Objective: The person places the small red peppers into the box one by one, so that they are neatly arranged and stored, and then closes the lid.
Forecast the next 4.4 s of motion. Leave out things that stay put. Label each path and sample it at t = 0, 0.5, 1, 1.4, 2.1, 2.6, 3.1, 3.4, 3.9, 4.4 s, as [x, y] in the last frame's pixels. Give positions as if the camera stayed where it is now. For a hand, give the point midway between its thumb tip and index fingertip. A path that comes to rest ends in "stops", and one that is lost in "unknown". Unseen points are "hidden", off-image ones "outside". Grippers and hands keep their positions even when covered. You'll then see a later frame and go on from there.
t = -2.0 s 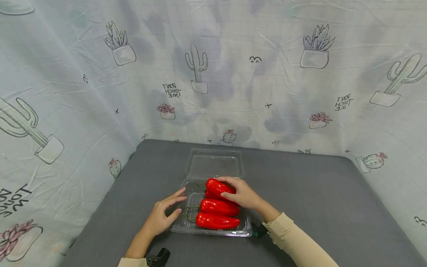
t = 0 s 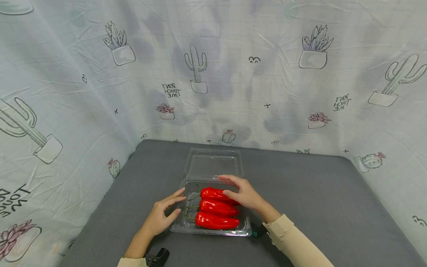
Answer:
right hand: [219, 186] [235, 175] [246, 169] [244, 166] [240, 165] [240, 165] [242, 162] [243, 160] [244, 157] [244, 156]

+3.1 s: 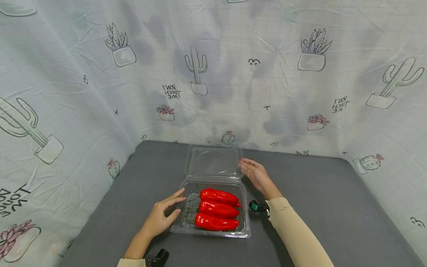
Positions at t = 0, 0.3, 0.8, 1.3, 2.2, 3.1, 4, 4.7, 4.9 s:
clear plastic box with hinged lid: [213, 191] [212, 190] [213, 186] [212, 184] [212, 192] [212, 200] [211, 206] stops
left hand: [181, 206] [181, 206] [181, 206] [181, 205] [181, 205] [182, 206] [175, 199] stops
right hand: [242, 163] [242, 162] [243, 158] [244, 157] [247, 165] [250, 176] [249, 200] [246, 206] [245, 207]

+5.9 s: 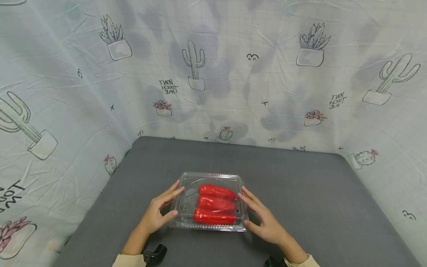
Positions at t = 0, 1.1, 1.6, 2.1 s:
left hand: [177, 201] [174, 205] [171, 212] [168, 225]
right hand: [240, 211] [243, 209] [243, 220] [242, 233]

